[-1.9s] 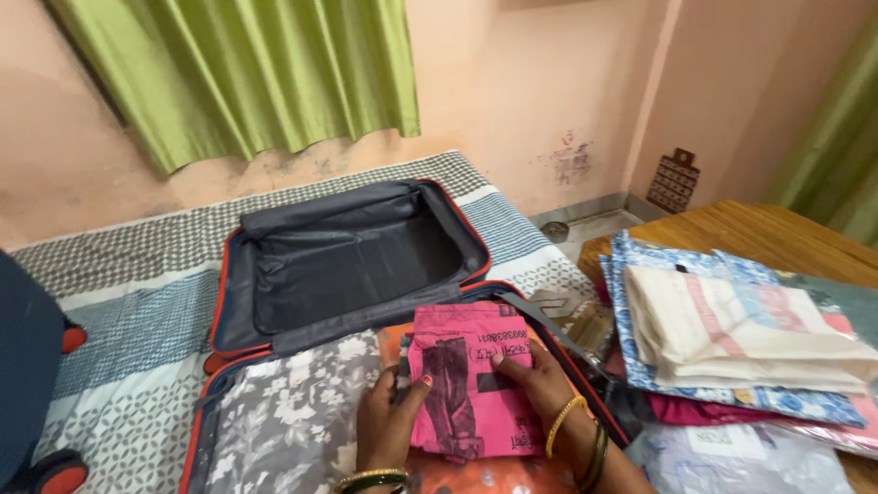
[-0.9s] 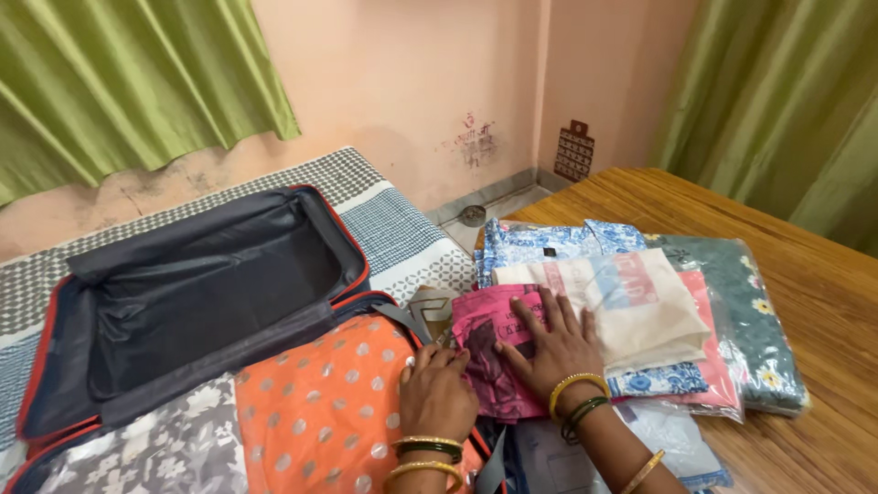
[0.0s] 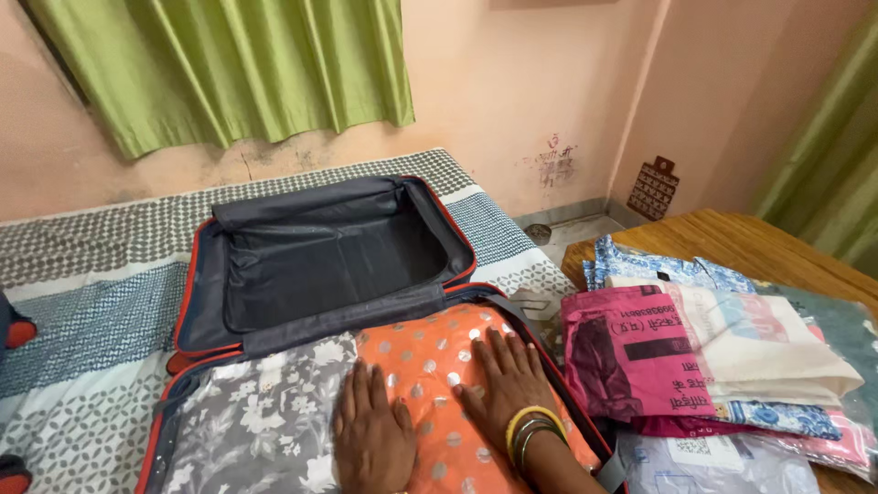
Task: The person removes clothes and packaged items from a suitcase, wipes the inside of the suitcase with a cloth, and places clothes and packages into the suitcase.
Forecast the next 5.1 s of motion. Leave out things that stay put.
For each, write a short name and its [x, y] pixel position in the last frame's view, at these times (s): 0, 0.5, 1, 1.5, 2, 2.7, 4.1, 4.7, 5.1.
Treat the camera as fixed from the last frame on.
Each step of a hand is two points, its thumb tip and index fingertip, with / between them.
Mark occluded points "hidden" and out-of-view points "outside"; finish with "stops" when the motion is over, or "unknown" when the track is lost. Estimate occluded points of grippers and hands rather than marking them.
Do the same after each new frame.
orange polka-dot plastic bag: [446, 405] [446, 405] [450, 436] [454, 427] [414, 395] [395, 449] [417, 425] [416, 436] [435, 436]
left hand: [400, 403]/[373, 368] [400, 396]/[365, 368] [385, 399]/[372, 366] [365, 393]/[356, 366] [275, 396]/[304, 376] [287, 406]/[323, 383] [316, 428]/[345, 403] [262, 348]/[328, 341] [386, 365]/[376, 358]
right hand: [461, 388]/[482, 339] [466, 354]/[514, 341] [479, 350]/[513, 349] [505, 315]/[516, 338] [436, 232]/[446, 245] [400, 355]/[422, 356] [452, 411]/[425, 395] [505, 405]/[557, 409] [487, 413]/[513, 439]

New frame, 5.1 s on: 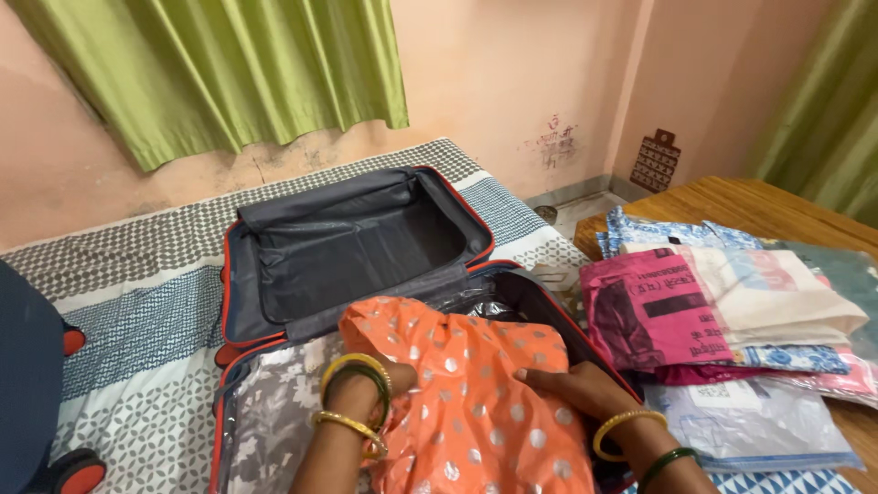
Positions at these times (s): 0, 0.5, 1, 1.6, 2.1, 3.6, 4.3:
orange polka-dot plastic bag: [473, 405] [525, 356] [715, 283] [734, 314] [697, 291] stops
grey floral garment in clear plastic: [274, 419] [274, 419] [274, 419] [274, 419] [274, 419] [389, 435] [427, 406]
left hand: [425, 340]/[412, 336] [415, 322]/[414, 333] [606, 248]/[602, 252] [669, 291]/[624, 264] [631, 301]/[602, 277] [307, 381]/[280, 367] [334, 382]/[350, 380]
right hand: [525, 377]/[549, 402] [623, 300]/[619, 292] [839, 221]/[840, 227] [690, 271]/[706, 245] [677, 268]/[690, 242] [422, 366]/[425, 371] [488, 326]/[472, 328]

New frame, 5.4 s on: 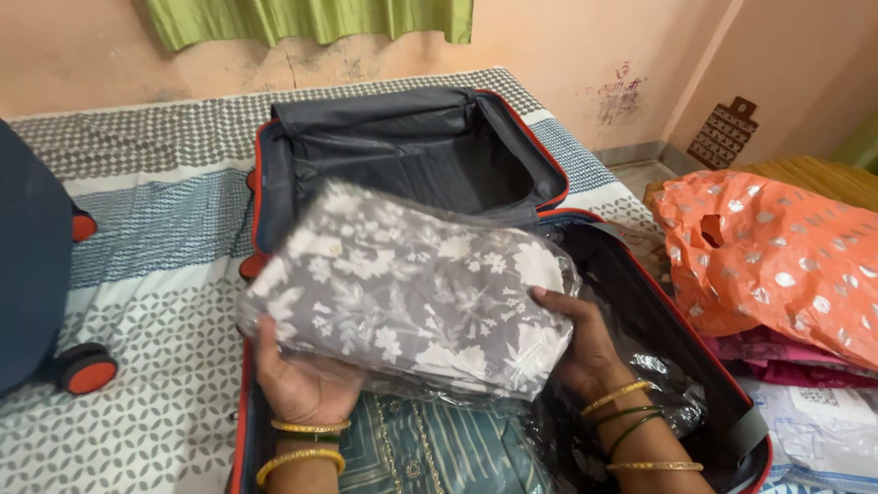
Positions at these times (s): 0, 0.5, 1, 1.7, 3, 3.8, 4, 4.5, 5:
grey floral garment in clear plastic: [412, 295] [501, 277] [774, 214] [849, 249] outside outside outside stops
flat brown patterned box: [764, 222] [764, 222] [764, 222] [764, 222] [764, 222] [695, 234] [674, 237] [678, 187] [619, 219]
left hand: [262, 319]/[306, 277] [271, 320]/[365, 282] [622, 191]/[638, 185] [788, 223]/[777, 167] [825, 301]/[739, 275] [654, 305]/[650, 253] [651, 274]/[646, 249] [632, 225]/[645, 170] [643, 279]/[650, 268]
right hand: [545, 285]/[522, 281] [641, 258]/[609, 255] outside outside [805, 231]/[825, 193] [818, 234]/[839, 200] [818, 227]/[840, 195] [824, 225]/[843, 195] [823, 224]/[846, 191]

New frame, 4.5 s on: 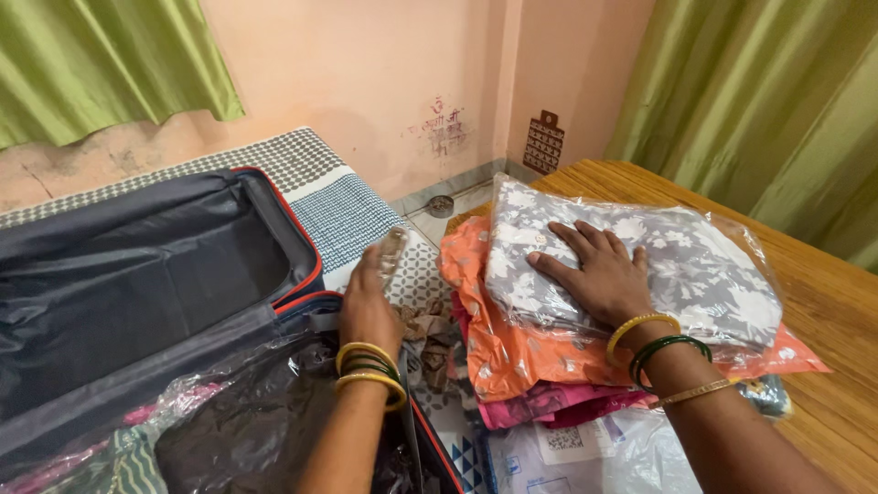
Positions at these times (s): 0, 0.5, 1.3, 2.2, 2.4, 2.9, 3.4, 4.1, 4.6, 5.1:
flat brown patterned box: [390, 261] [382, 289] stops
black garment in clear plastic: [261, 425] [261, 425] [219, 491] [207, 489] [207, 477] [212, 416] [583, 255] [605, 268] [557, 271] [557, 271]
teal striped kurta in clear plastic: [110, 469] [110, 469] [110, 469] [110, 469] [110, 469] [110, 469] [110, 469] [110, 469] [180, 490] outside
left hand: [377, 300]/[370, 243] [423, 342]/[436, 325] [198, 462]/[154, 437] [111, 482]/[150, 460] [143, 481]/[177, 460] [127, 426]/[169, 394] [404, 254]/[421, 243] [391, 350]/[389, 324] outside outside
right hand: [535, 264]/[557, 225] [534, 264]/[556, 222] [303, 416]/[326, 361] [326, 458]/[328, 410] [317, 431]/[300, 403] [396, 393]/[370, 355] [684, 215]/[675, 178] [574, 271]/[583, 227] [259, 441]/[267, 416] outside

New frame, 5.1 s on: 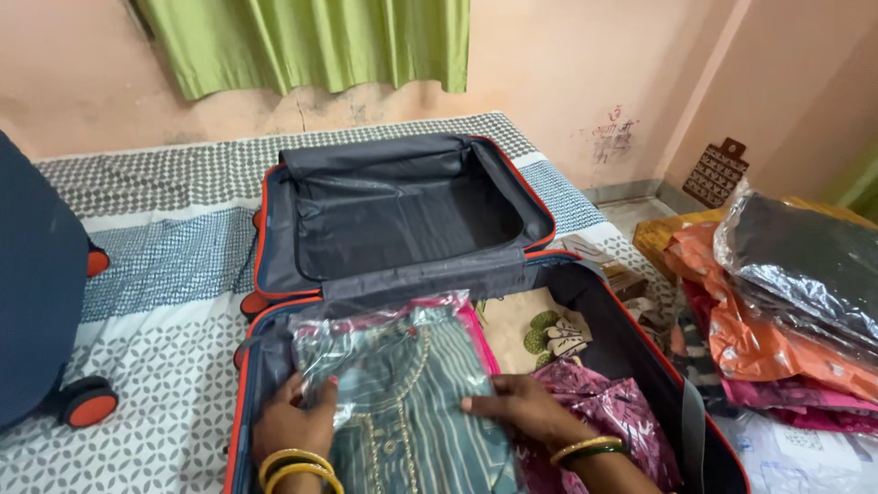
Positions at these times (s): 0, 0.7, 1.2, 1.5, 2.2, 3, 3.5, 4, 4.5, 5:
teal striped kurta in clear plastic: [398, 412] [448, 391] [478, 362] [471, 348] [484, 360] [820, 239] [793, 283] [788, 289] [782, 272] [782, 272]
bright pink patterned folded cloth: [469, 329] [469, 329] [469, 329] [469, 329] [469, 329] [469, 329] [469, 329] [469, 329] [469, 329] [387, 361]
left hand: [331, 385]/[291, 382] [367, 391]/[369, 370] [333, 396]/[357, 376] [316, 388]/[350, 364] [352, 386]/[380, 378] [718, 202]/[686, 182] [793, 252]/[782, 222] [801, 265]/[794, 233] [460, 338]/[453, 311] [361, 402]/[301, 389]
right hand: [467, 406]/[477, 409] [510, 375]/[496, 395] [542, 359]/[522, 365] [558, 338]/[530, 345] [603, 335]/[561, 328] outside outside [875, 275]/outside [773, 271]/[798, 233] [465, 368]/[485, 339]

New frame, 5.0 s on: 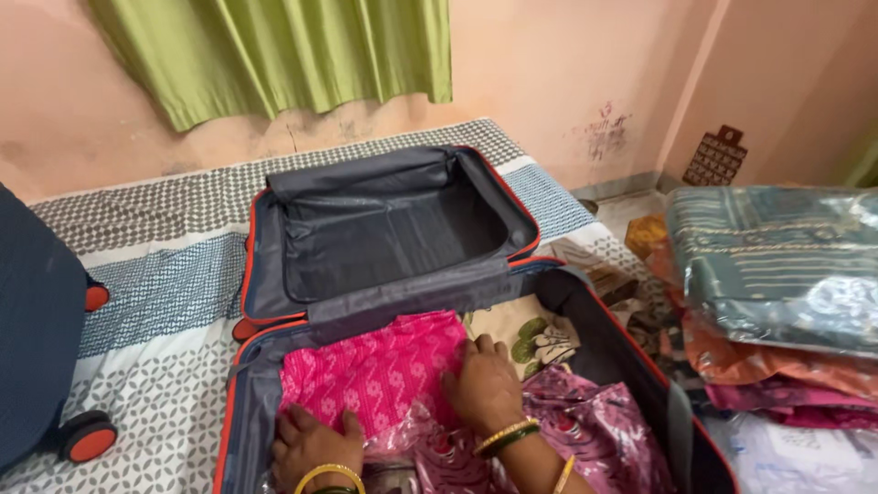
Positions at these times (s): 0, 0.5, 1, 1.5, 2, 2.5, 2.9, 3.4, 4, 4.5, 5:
bright pink patterned folded cloth: [373, 373] [387, 365] [345, 381] [390, 336] [430, 273] [682, 242] [819, 258] [833, 254] stops
left hand: [350, 416]/[288, 406] [322, 398]/[290, 392] [330, 419]/[291, 420] [320, 391]/[294, 374] [354, 280]/[315, 271] [595, 162]/[548, 165] [770, 210]/[724, 157] [793, 255]/[760, 215] [765, 265]/[737, 224] [516, 327]/[501, 301] [441, 412]/[406, 371]
right hand: [450, 377]/[471, 346] [438, 396]/[443, 377] [409, 438]/[383, 380] [436, 374]/[440, 365] [522, 278]/[525, 264] [849, 189]/[857, 165] outside [829, 235]/[842, 203] [822, 238]/[836, 207] [791, 223]/[803, 203] [507, 364]/[511, 331]

